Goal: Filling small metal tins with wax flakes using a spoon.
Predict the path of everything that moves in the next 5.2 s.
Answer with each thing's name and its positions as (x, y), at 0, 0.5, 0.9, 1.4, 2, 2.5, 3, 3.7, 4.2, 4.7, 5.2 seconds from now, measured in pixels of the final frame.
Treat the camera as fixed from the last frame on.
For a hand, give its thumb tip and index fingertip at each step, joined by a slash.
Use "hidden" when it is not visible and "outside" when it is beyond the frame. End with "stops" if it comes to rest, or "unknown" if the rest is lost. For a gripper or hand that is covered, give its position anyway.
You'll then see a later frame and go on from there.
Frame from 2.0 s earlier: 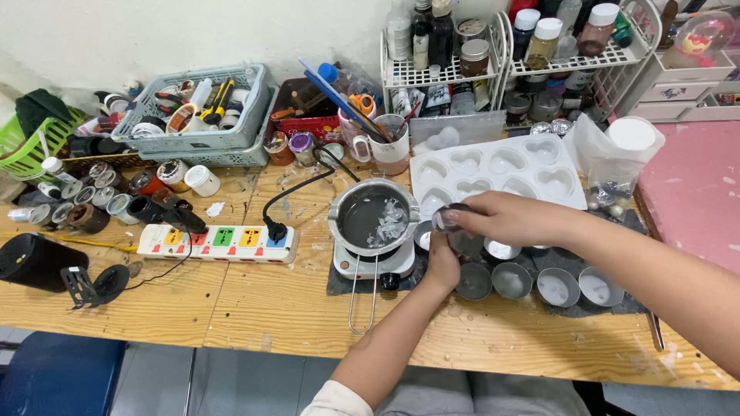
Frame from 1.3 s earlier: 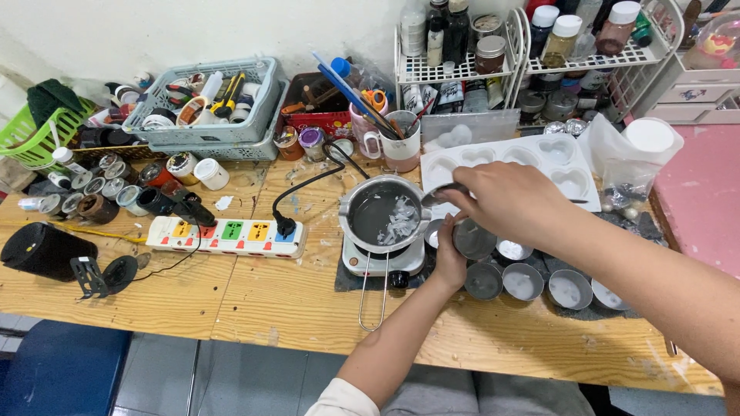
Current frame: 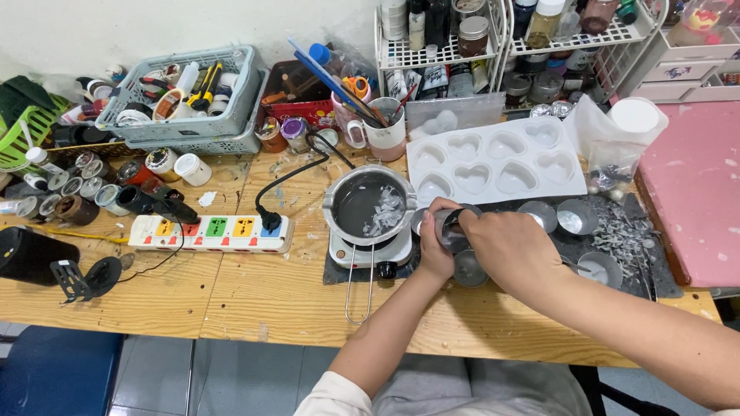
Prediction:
metal spoon: (476, 231) (480, 232) (485, 232) (480, 213) (437, 180) (487, 226) (483, 231) (496, 253) (492, 220) (429, 184) (483, 218)
left hand: (426, 211)/(459, 214) (429, 209)/(462, 212) (437, 207)/(469, 211) (427, 206)/(459, 206) (455, 219)/(454, 205) (430, 206)/(467, 213) (431, 210)/(464, 215) (440, 209)/(471, 223) (426, 205)/(460, 203) (448, 216)/(448, 197) (432, 203)/(469, 215)
right hand: (484, 235)/(483, 228) (480, 238)/(482, 231) (485, 239)/(488, 234) (454, 218)/(468, 211) (398, 189)/(423, 170) (511, 238)/(504, 225) (494, 244)/(489, 233) (485, 249)/(479, 242) (462, 215)/(476, 230) (385, 205)/(414, 176) (482, 228)/(487, 213)

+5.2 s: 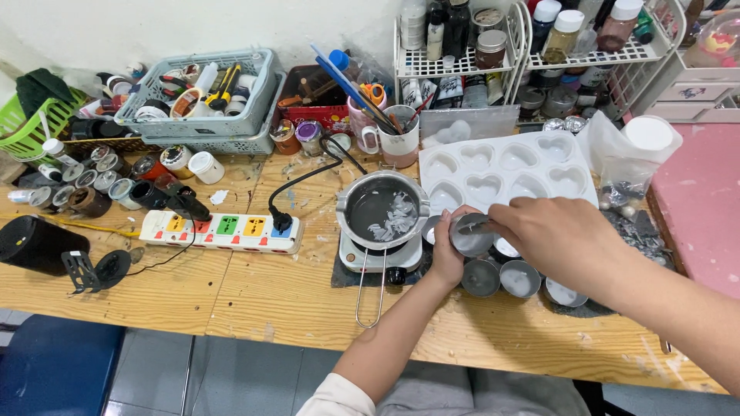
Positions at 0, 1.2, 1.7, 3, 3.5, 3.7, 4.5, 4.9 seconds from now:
small round metal tin: (472, 235) (477, 241) (476, 238) (469, 233) (480, 237) (480, 237) (487, 245) (489, 246)
metal spoon: (497, 226) (515, 268) (530, 267) (483, 202) (505, 236) (504, 236) (527, 277) (544, 286)
left hand: (444, 210)/(480, 223) (454, 216)/(485, 231) (451, 213)/(481, 223) (440, 213)/(481, 216) (455, 213)/(485, 223) (456, 213)/(484, 223) (464, 221)/(495, 231) (467, 224)/(495, 230)
right hand: (497, 236)/(502, 222) (488, 253)/(493, 255) (480, 247)/(497, 261) (483, 208)/(483, 195) (525, 253)/(522, 239) (521, 253)/(520, 247) (494, 259)/(506, 259) (497, 257)/(504, 261)

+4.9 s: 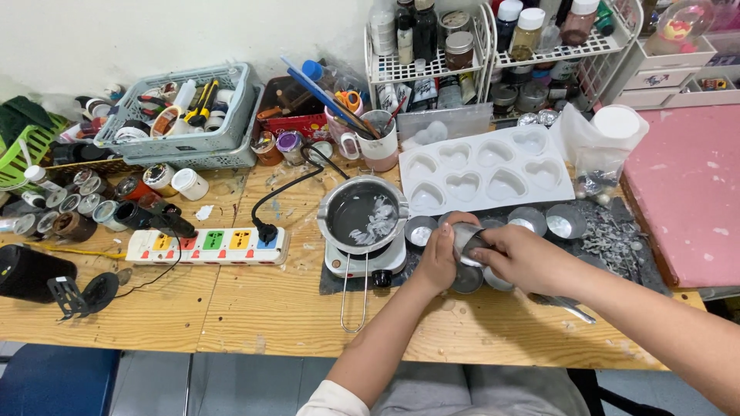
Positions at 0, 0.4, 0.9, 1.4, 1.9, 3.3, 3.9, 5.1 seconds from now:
small round metal tin: (468, 243) (451, 223) (451, 226) (451, 229) (457, 227) (462, 241) hidden (454, 226)
metal spoon: (523, 277) (485, 222) (419, 199) (476, 224) (477, 227) (512, 278) (432, 195) (477, 221)
left hand: (445, 222)/(474, 226) (422, 214)/(448, 208) (436, 211)/(453, 226) (421, 208)/(457, 213) (428, 214)/(455, 209) (441, 221)/(467, 227) (441, 223)/(451, 214) (424, 219)/(453, 207)
right hand: (475, 252)/(483, 256) (455, 217)/(461, 235) (373, 218)/(407, 189) (504, 235)/(488, 221) (489, 241)/(490, 238) (462, 252)/(473, 255) (384, 205)/(406, 191) (488, 235)/(489, 226)

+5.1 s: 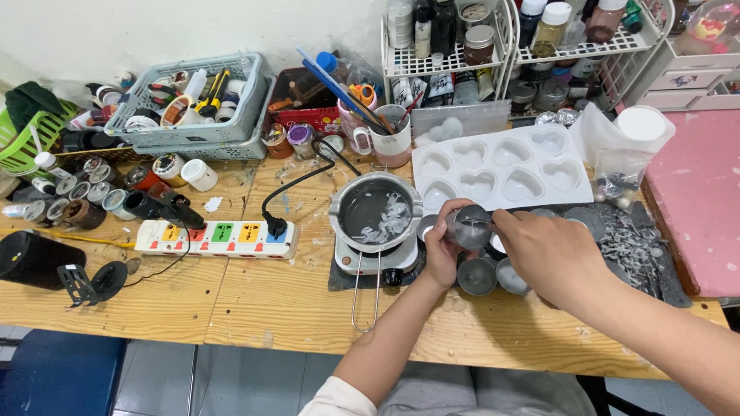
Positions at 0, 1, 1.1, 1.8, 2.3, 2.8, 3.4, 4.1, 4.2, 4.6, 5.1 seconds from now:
small round metal tin: (469, 228) (476, 242) (477, 242) (477, 246) (473, 243) (478, 246) (476, 243) (474, 241) (472, 241) (473, 248) (471, 247)
metal spoon: (495, 224) (497, 240) (499, 241) (496, 248) (525, 285) (538, 289) (443, 205) (497, 240) (494, 241) (510, 262) (531, 291)
left hand: (439, 219)/(469, 209) (455, 214)/(486, 229) (457, 213)/(488, 227) (458, 218)/(486, 237) (449, 222)/(481, 229) (458, 225)/(486, 234) (441, 216)/(465, 223) (450, 213)/(483, 227) (449, 214)/(481, 231) (450, 223)/(482, 236) (449, 227)/(480, 232)
right hand: (505, 238)/(507, 229) (520, 254)/(514, 242) (517, 256)/(517, 250) (509, 258)/(512, 253) (497, 265)/(498, 261) (484, 257)/(496, 268) (406, 215)/(432, 207) (527, 261)/(510, 243) (516, 255)/(514, 252) (501, 260)/(500, 255) (473, 259)/(485, 273)

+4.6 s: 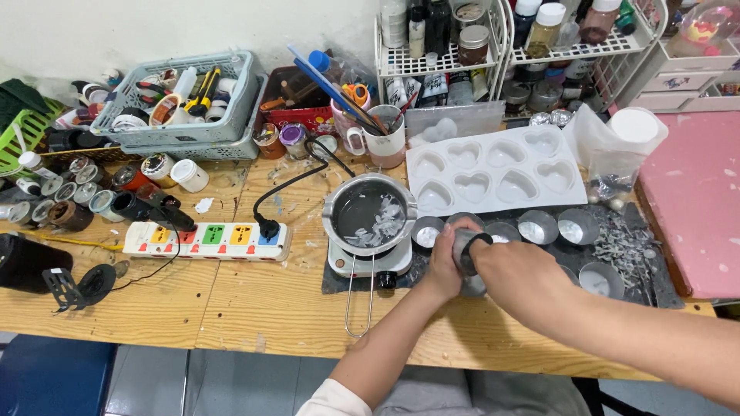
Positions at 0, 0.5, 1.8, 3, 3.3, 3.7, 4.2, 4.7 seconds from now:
small round metal tin: (469, 251) (468, 251) (472, 239) (476, 247) (473, 245) (461, 235) (458, 236) (455, 237)
metal spoon: (507, 266) (528, 295) (492, 237) (525, 292) (520, 295) (517, 274) (416, 207) (484, 240)
left hand: (446, 226)/(478, 238) (445, 231)/(477, 235) (451, 217)/(477, 228) (459, 220)/(484, 235) (456, 219)/(484, 233) (427, 215)/(463, 216) (439, 215)/(464, 222) (428, 212)/(467, 228)
right hand: (498, 264)/(497, 259) (470, 262)/(482, 277) (518, 255)/(507, 241) (479, 260)/(490, 273) (473, 259)/(481, 280) (469, 242)/(477, 265) (380, 217)/(406, 200) (510, 252)/(507, 241)

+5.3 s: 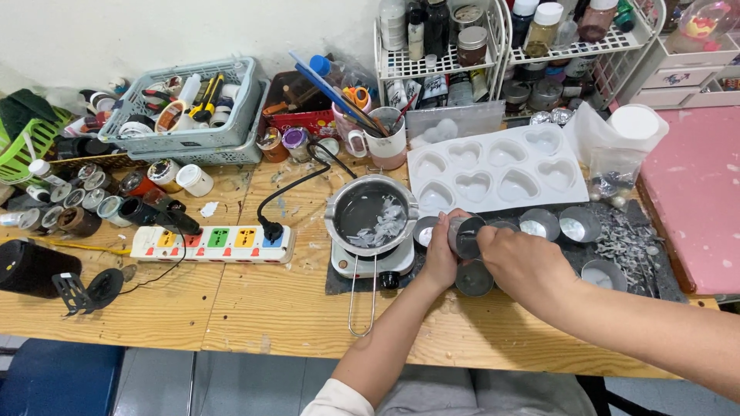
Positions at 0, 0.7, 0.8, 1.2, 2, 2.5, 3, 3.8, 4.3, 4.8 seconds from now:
metal spoon: (488, 237) (520, 283) (523, 285) (522, 280) (518, 277) (448, 195) (437, 187) (488, 238) (492, 250) (522, 286)
left hand: (440, 211)/(471, 228) (454, 214)/(482, 235) (456, 217)/(482, 233) (447, 218)/(478, 224) (444, 206)/(475, 223) (442, 208)/(473, 225) (441, 207)/(481, 230) (447, 210)/(478, 231) (462, 213)/(482, 240) (461, 211)/(485, 241)
right hand: (506, 249)/(508, 248) (493, 257)/(490, 257) (483, 256)/(491, 259) (473, 250)/(481, 273) (479, 248)/(484, 250) (421, 195)/(428, 203) (434, 193)/(449, 184) (513, 252)/(513, 246) (504, 261)/(507, 259) (499, 262)/(496, 261)

